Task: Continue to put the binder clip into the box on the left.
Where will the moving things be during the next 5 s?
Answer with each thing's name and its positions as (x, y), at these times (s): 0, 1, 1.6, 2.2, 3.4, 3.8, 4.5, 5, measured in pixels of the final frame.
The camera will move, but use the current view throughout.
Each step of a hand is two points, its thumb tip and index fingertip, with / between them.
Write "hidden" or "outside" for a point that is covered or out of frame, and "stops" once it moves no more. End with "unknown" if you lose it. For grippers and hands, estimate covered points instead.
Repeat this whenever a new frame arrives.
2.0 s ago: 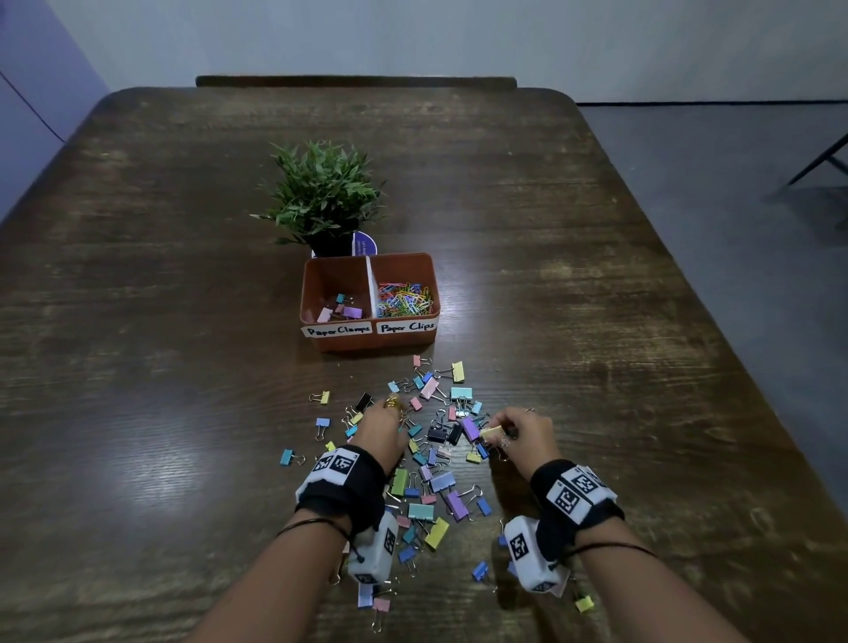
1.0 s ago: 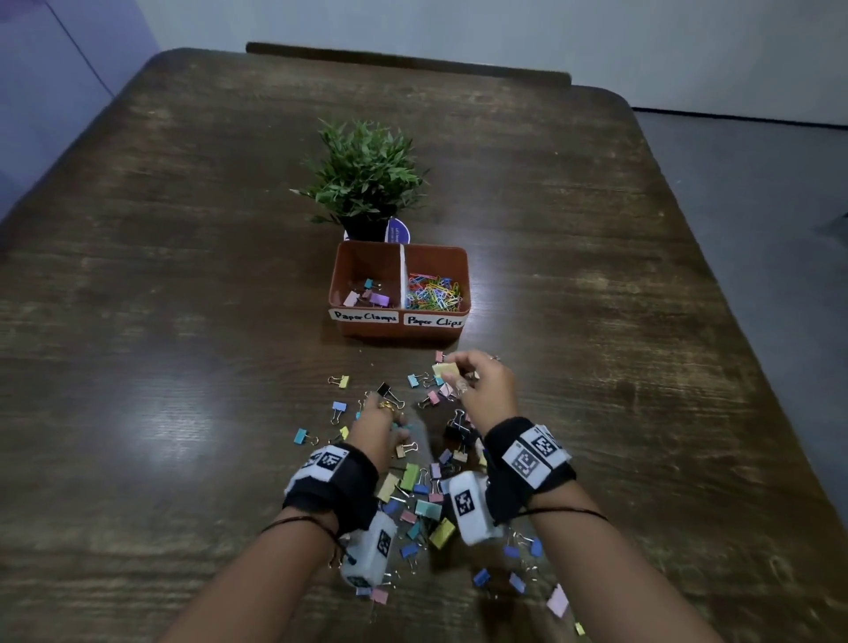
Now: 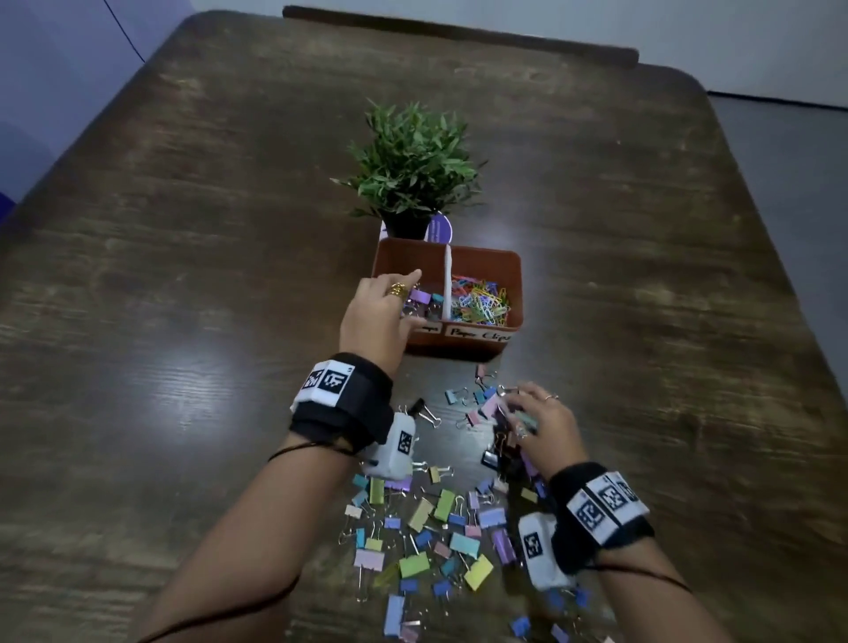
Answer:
black binder clip: (416, 407) (416, 407) (416, 407) hidden (441, 435) (439, 436) hidden hidden
small yellow binder clip: hidden (406, 466) (399, 351) hidden hidden hidden hidden hidden
left hand: (421, 317)/(414, 270) (411, 476)/(408, 453) (403, 360)/(397, 340) (355, 307)/(363, 286) (415, 453)/(405, 418) (390, 419)/(385, 405) (372, 410)/(378, 410) (400, 268)/(402, 267)
right hand: (507, 414)/(502, 388) (491, 442)/(497, 421) (480, 393)/(482, 373) (410, 299)/(412, 262) (448, 448)/(439, 425) (447, 446)/(437, 427) (417, 322)/(418, 305) (436, 320)/(438, 275)

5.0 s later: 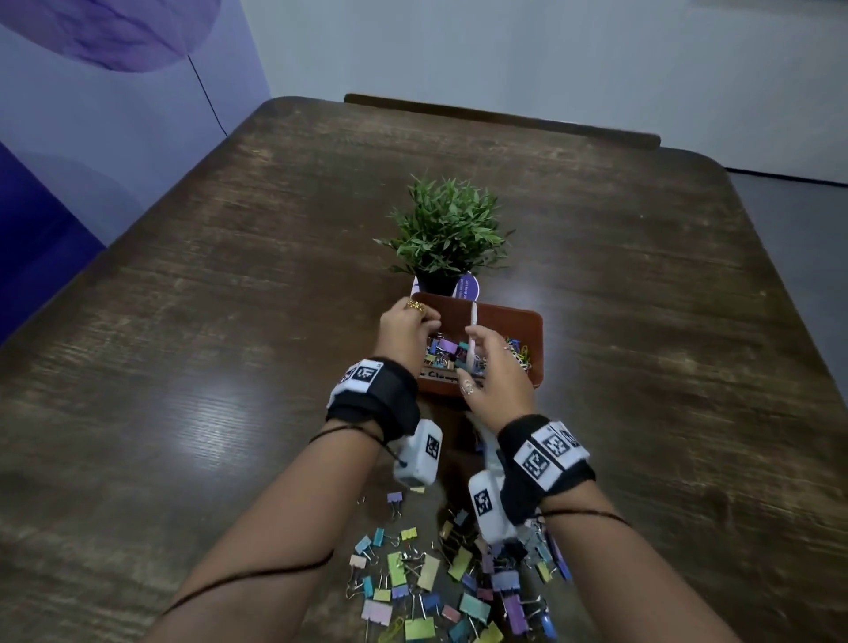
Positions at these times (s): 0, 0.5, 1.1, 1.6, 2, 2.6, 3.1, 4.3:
small blue binder clip: (481, 446) (481, 446) (481, 446) (481, 446) (481, 446) (481, 446) hidden (507, 444)
green binder clip: (460, 563) (460, 563) hidden hidden hidden hidden (413, 372) hidden
left hand: (430, 322)/(432, 322) (461, 454)/(461, 410) (471, 549)/(455, 531) (453, 549)/(454, 522) (466, 562)/(446, 507) (416, 505)/(433, 484) (421, 380)/(414, 370) (424, 484)/(418, 472)
right hand: (460, 372)/(464, 331) (508, 500)/(513, 468) (530, 506)/(522, 500) (517, 523)/(499, 499) (513, 503)/(498, 493) (495, 474)/(485, 458) (436, 360)/(439, 322) (504, 447)/(495, 433)

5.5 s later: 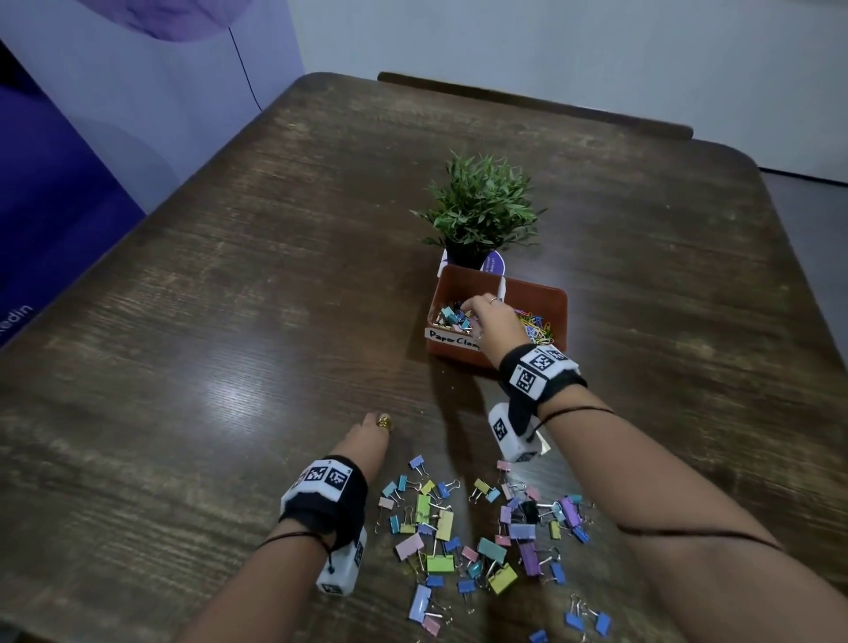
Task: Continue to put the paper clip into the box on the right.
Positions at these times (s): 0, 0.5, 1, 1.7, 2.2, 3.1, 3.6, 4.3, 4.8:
large pale yellow binder clip: (543, 444) hidden hidden hidden hidden (467, 311) (475, 317) stops
left hand: (381, 434)/(380, 423) (456, 323)/(466, 310) (490, 423)/(498, 385) (451, 524)/(440, 484) (448, 415)/(463, 412) (423, 448)/(418, 401) (439, 537)/(417, 480) (433, 516)/(426, 492) (432, 468)/(435, 468)
right hand: (474, 318)/(464, 303) (522, 421)/(512, 411) (516, 465)/(514, 431) (518, 469)/(503, 468) (515, 472)/(507, 448) (464, 324)/(465, 289) (494, 493)/(492, 472) (517, 520)/(510, 507) (529, 498)/(518, 493)

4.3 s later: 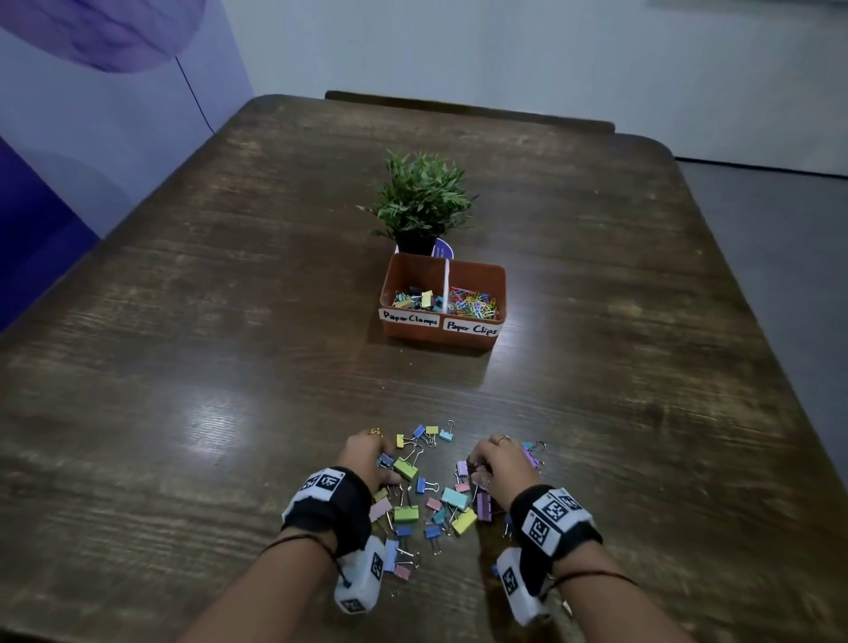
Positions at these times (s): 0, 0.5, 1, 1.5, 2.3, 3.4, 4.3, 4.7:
green binder clip: (405, 468) (405, 468) (405, 468) (405, 468) (404, 466) (401, 315) hidden hidden
left hand: (399, 476)/(391, 456) (393, 431)/(395, 429) (414, 288)/(409, 287) (404, 326)/(396, 297) (418, 479)/(407, 441) (408, 316)/(403, 304) (405, 415)/(408, 389) (403, 425)/(410, 413)
right hand: (474, 469)/(468, 460) (484, 449)/(475, 447) (490, 441)/(475, 438) (479, 410)/(469, 405) (427, 413)/(418, 403) (451, 436)/(435, 407) (420, 301)/(424, 271) (450, 443)/(443, 417)

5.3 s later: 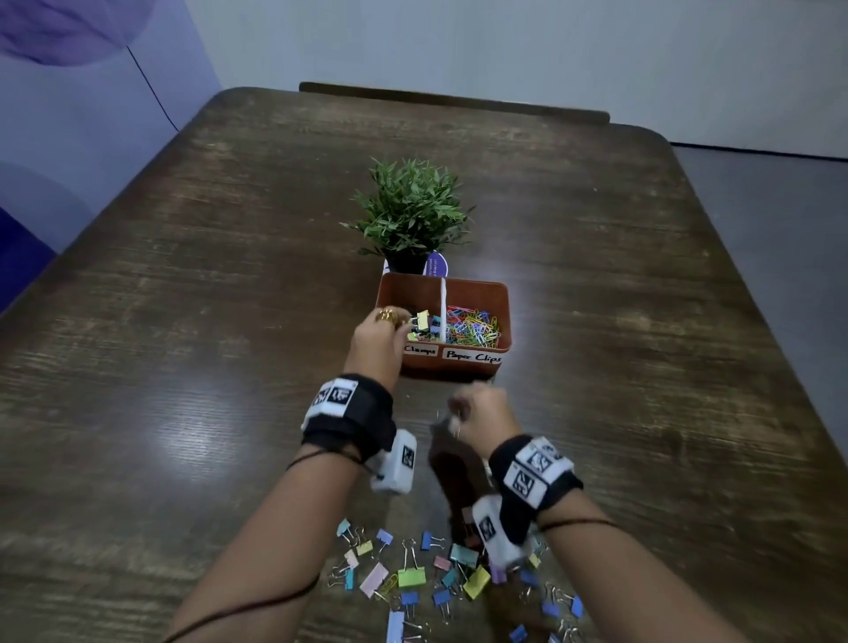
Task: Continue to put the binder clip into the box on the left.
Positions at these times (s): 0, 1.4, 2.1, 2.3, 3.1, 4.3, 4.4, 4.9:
large teal binder clip: (464, 555) hidden (418, 477) (418, 456) hidden hidden hidden hidden
large light blue binder clip: (489, 538) (489, 538) (489, 538) (489, 538) (463, 389) (388, 329) stops
small lilac binder clip: (472, 510) (472, 510) (472, 510) (472, 510) (472, 510) (473, 496) (474, 495) (481, 486)
left hand: (407, 320)/(406, 316) (463, 568)/(458, 530) (425, 479)/(424, 464) (418, 441)/(416, 433) (390, 335)/(409, 299) (374, 553)/(348, 512) (367, 540)/(355, 509) (357, 524)/(340, 510)
right hand: (452, 414)/(449, 402) (490, 560)/(487, 518) (503, 508)/(491, 511) (488, 518)/(489, 507) (471, 402)/(467, 385) (470, 500)/(457, 482) (467, 500)/(462, 489) (476, 489)/(478, 465)

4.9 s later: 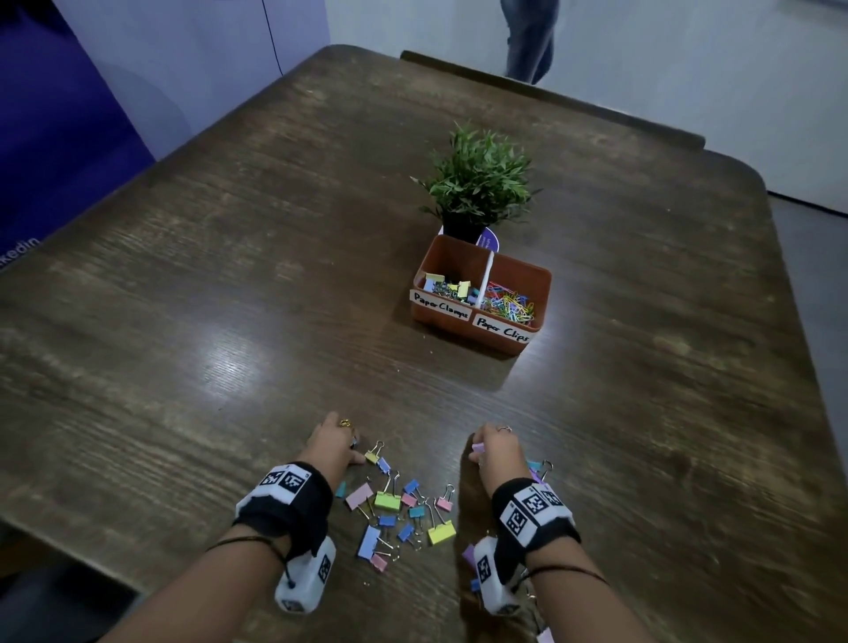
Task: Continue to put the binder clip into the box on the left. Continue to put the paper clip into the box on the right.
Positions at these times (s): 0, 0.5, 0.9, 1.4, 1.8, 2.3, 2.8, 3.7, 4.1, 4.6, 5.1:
large yellow binder clip: (441, 532) (441, 532) (441, 532) (442, 532) (443, 533) (435, 505) (461, 316) hidden hidden hidden hidden
purple binder clip: (534, 481) (534, 481) (534, 481) (531, 487) (528, 491) (520, 493) (536, 425) hidden hidden hidden hidden
left hand: (358, 448)/(346, 434) (390, 350)/(384, 350) (462, 278)/(460, 271) (486, 567)/(485, 501) (456, 562)/(461, 492) (440, 516)/(436, 494) (452, 319)/(444, 327) (412, 408)/(423, 372) (482, 597)/(476, 520) (480, 567)/(471, 526) (469, 527)/(471, 516)
right hand: (474, 450)/(480, 431) (461, 284)/(464, 264) (527, 387)/(518, 376) (525, 495)/(522, 472) (531, 500)/(522, 481) (522, 488)/(520, 477) (515, 420)/(516, 411) (458, 352)/(465, 315) (519, 554)/(507, 512) (528, 527)/(521, 539) (524, 547)/(520, 541)

